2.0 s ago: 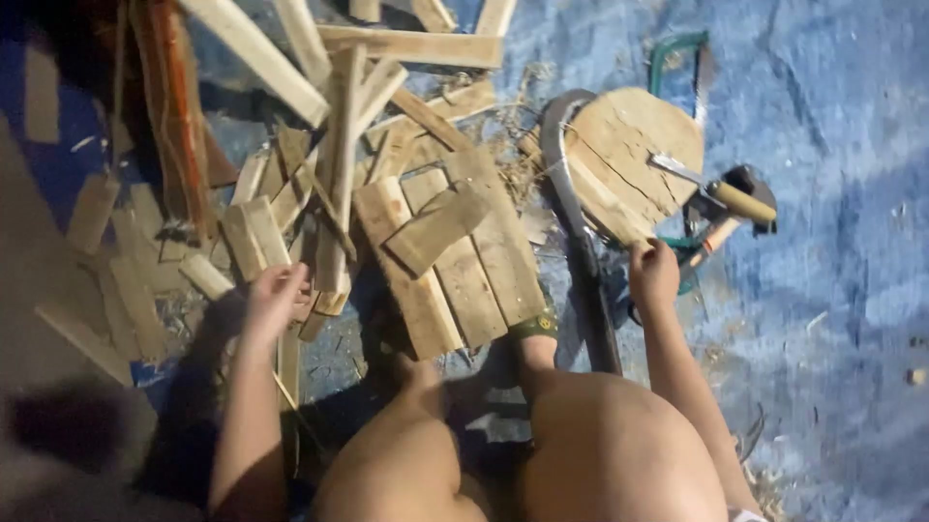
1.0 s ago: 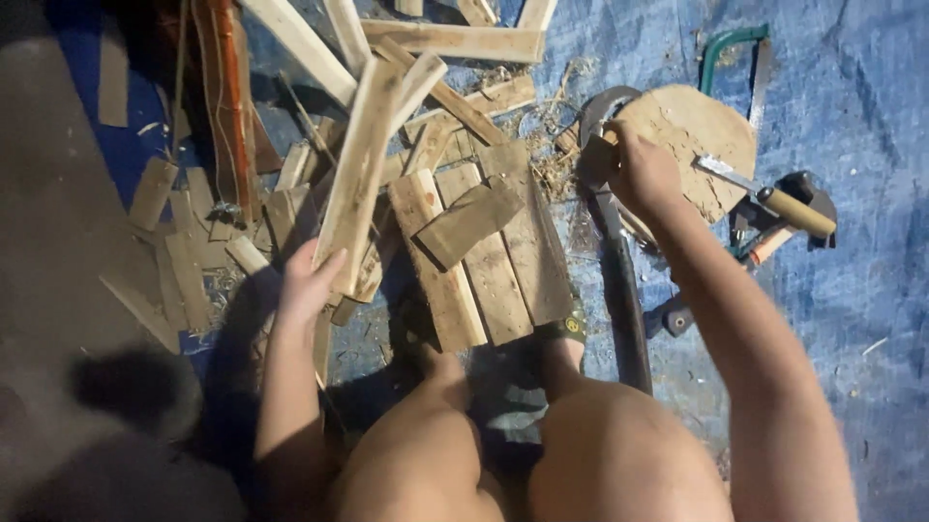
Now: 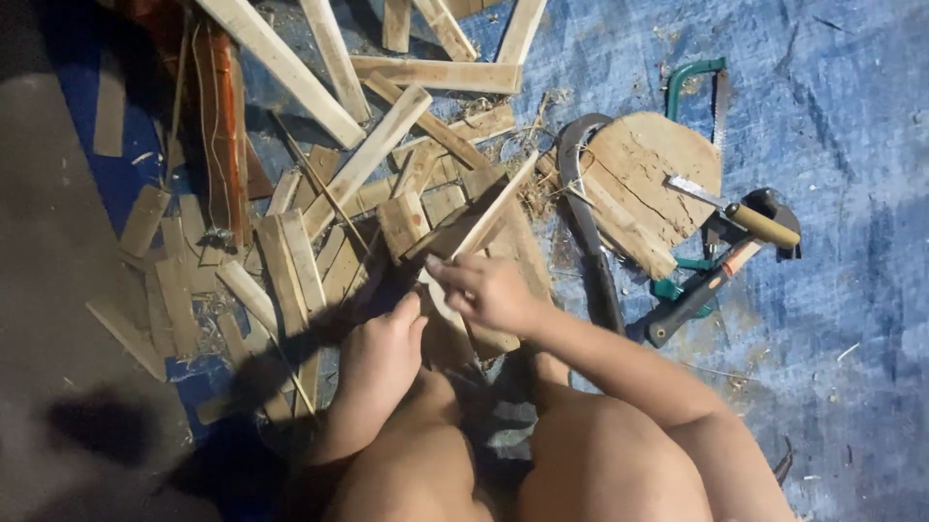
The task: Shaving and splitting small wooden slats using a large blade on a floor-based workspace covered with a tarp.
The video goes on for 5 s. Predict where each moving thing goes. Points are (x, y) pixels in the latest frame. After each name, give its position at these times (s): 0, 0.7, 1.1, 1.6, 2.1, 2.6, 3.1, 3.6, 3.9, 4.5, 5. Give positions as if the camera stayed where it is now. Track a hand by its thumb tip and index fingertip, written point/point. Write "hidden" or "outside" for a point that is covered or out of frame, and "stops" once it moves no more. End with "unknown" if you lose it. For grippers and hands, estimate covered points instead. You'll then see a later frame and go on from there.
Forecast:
long wooden slat with dark streak: (476, 232) (467, 249) (476, 246) (448, 261) (456, 268) (464, 265) (467, 255) (450, 262) (440, 271) (459, 269) (470, 275)
small brown sandpaper piece: (433, 268) (481, 211) (442, 254) (478, 207) (501, 200) (519, 206) (483, 227) (451, 245) (517, 205) (521, 205) (536, 207)
left hand: (421, 327)/(415, 303) (411, 331)/(408, 296) (405, 331)/(406, 298) (379, 342)/(383, 302) (394, 349)/(397, 312) (380, 349)/(396, 311) (383, 346)/(391, 316) (372, 352)/(380, 310) (364, 347)/(375, 303) (380, 352)/(387, 323) (387, 359)/(393, 322)
right hand: (449, 292)/(436, 273) (491, 221)/(479, 203) (463, 267)/(445, 251) (489, 207)/(494, 220) (510, 206)/(498, 194) (523, 205)/(512, 195) (496, 237)/(485, 219) (471, 267)/(459, 247) (523, 214)/(526, 216) (530, 222)/(527, 214) (542, 214)/(538, 212)

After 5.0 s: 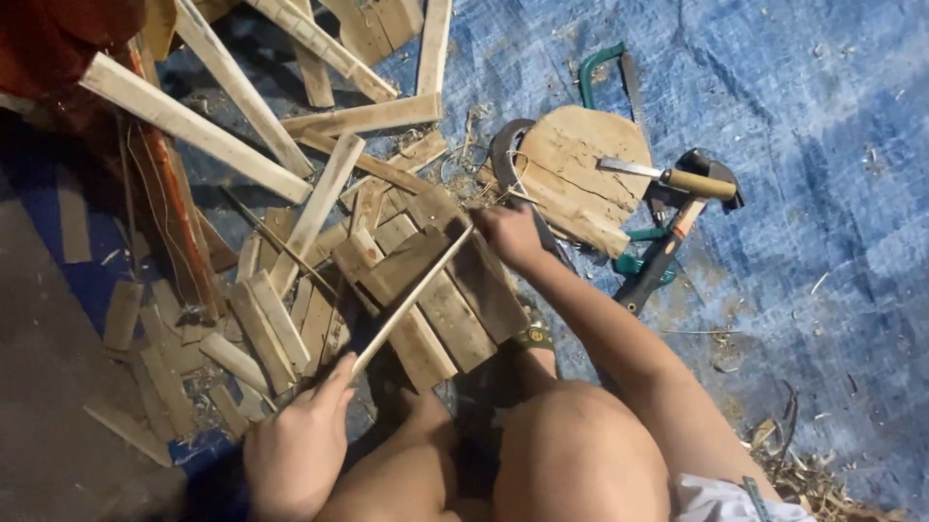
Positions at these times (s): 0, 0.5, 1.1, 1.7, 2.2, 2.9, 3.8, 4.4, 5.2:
long wooden slat with dark streak: (411, 300) (407, 302) (354, 332) (358, 321) (361, 319) (361, 324) (328, 313) (327, 321) (334, 318)
small brown sandpaper piece: (478, 220) (472, 225) (436, 232) (367, 298) (390, 263) (433, 219) (419, 228) (416, 217) (375, 249)
left hand: (344, 399)/(344, 362) (344, 400)/(342, 361) (322, 384)/(307, 380) (319, 381)/(306, 378) (319, 386)/(314, 370) (335, 383)/(303, 386) (310, 389)/(260, 332) (346, 397)/(290, 365) (306, 392)/(302, 376)
right hand: (481, 226)/(477, 225) (474, 231)/(466, 221) (443, 252)/(437, 233) (388, 322)/(366, 299) (404, 290)/(385, 254) (443, 230)/(432, 210) (427, 238)/(420, 214) (428, 227)/(417, 208) (390, 252)/(368, 230)

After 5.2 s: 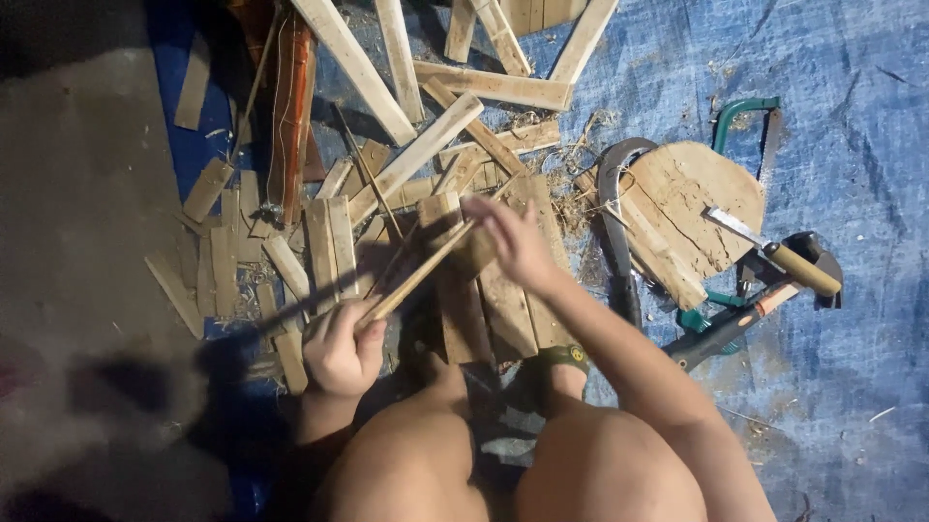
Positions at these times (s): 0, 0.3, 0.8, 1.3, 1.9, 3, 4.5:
long wooden slat with dark streak: (433, 261) (438, 257) (433, 274) (445, 262) (437, 268) (406, 236) (453, 280)
small brown sandpaper piece: (473, 212) (428, 241) (499, 193) (393, 291) (502, 188) (560, 203) (572, 203)
left hand: (391, 320)/(385, 305) (396, 319)/(382, 311) (403, 323)/(384, 325) (410, 328)/(387, 330) (411, 317)/(390, 309) (348, 323)/(350, 262) (384, 334)/(362, 329)
right hand: (487, 219)/(473, 192) (456, 269)/(432, 242) (505, 197)/(498, 175) (432, 327)/(396, 307) (507, 197)/(500, 176) (569, 200)/(565, 192) (582, 206)/(579, 194)

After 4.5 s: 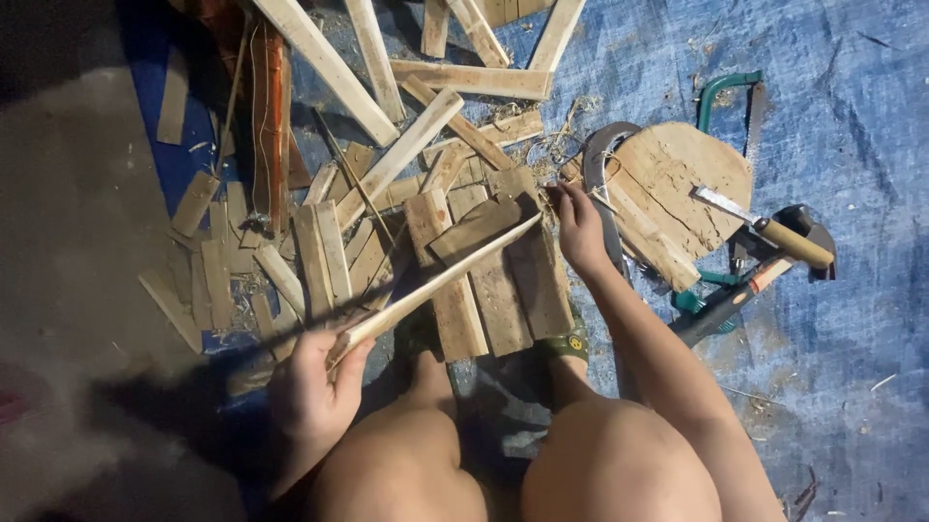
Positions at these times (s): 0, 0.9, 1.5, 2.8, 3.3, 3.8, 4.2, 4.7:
long wooden slat with dark streak: (433, 287) (421, 288) (421, 272) (428, 278) (421, 282) (419, 283) stops
small brown sandpaper piece: (553, 197) (437, 252) (414, 247) (456, 232) (428, 249) (429, 250) (459, 235) (498, 220)
left hand: (366, 348)/(344, 345) (368, 342)/(340, 336) (359, 328)/(336, 325) (369, 329)/(346, 328) (368, 331)/(347, 331) (365, 328)/(345, 328) (357, 331)/(339, 328) (355, 336)/(334, 336)
right hand: (563, 200)/(559, 187) (470, 274)/(444, 252) (454, 262)/(422, 243) (485, 244)/(461, 226) (467, 263)/(440, 244) (466, 270)/(440, 248) (482, 249)/(463, 227) (506, 223)/(492, 208)

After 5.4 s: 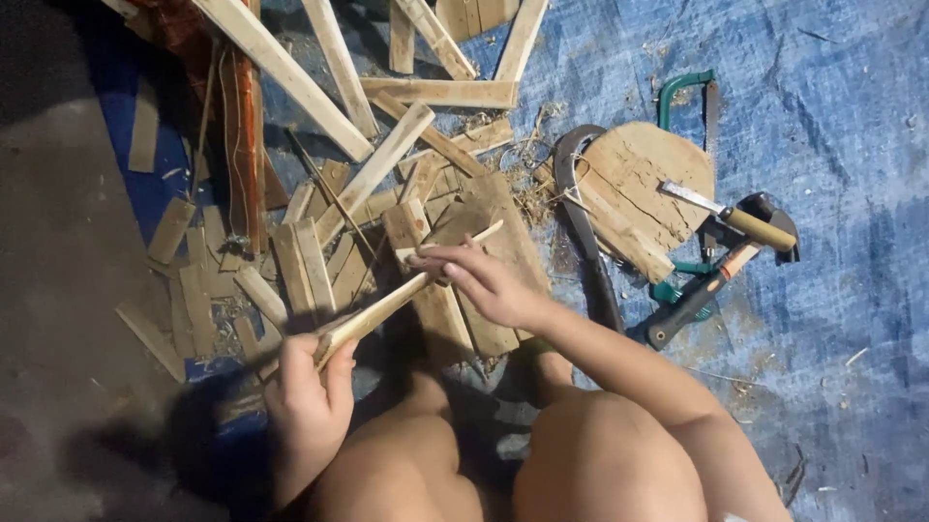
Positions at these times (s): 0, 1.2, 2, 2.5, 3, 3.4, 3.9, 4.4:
long wooden slat with dark streak: (405, 291) (402, 292) (405, 293) (384, 288) (390, 271) (426, 283) (444, 285) (456, 304)
small brown sandpaper piece: (420, 260) (421, 254) (506, 220) (560, 211) (582, 228) (542, 210) (438, 276) (529, 238)
left hand: (349, 349)/(330, 352) (349, 344)/(331, 337) (347, 343)/(324, 344) (319, 333)/(302, 324) (309, 332)/(301, 311) (374, 341)/(364, 312) (393, 343)/(385, 314) (405, 365)/(402, 334)
right hand: (449, 269)/(423, 255) (458, 262)/(431, 250) (526, 219)/(516, 216) (577, 208)/(569, 198) (602, 226)/(592, 219) (556, 209)/(551, 195) (475, 281)/(450, 269) (536, 234)/(524, 231)

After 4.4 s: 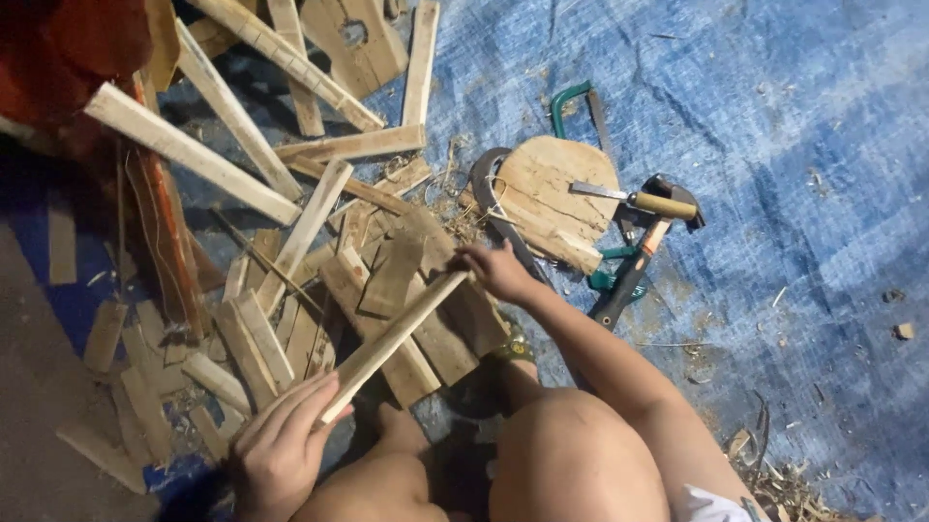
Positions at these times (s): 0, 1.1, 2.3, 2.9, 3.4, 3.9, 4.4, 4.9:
long wooden slat with dark streak: (389, 342) (386, 339) (259, 295) (180, 245) (173, 176) (184, 144) stops
small brown sandpaper piece: (459, 262) (376, 330) (515, 247) (535, 248) (539, 252) (529, 245) (538, 238) (575, 210)
short flat wooden slat: (392, 276) (392, 276) (392, 276) (392, 276) (392, 276) (392, 276) (412, 266) (431, 256)
large curved billhook blade: (511, 241) (511, 241) (511, 241) (511, 241) (511, 241) (511, 241) (511, 241) (546, 258)
left hand: (344, 414)/(333, 384) (344, 435)/(358, 404) (173, 392)/(170, 385) (141, 233)/(133, 224) (122, 132)/(108, 113) (203, 142)/(145, 80) (424, 280)/(379, 262) (430, 279)/(410, 269)
right hand: (464, 258)/(454, 256) (413, 344)/(384, 331) (522, 235)/(519, 229) (546, 241)/(540, 240) (555, 244)/(547, 245) (545, 235)/(538, 233) (551, 226)/(554, 217) (543, 269)/(563, 267)

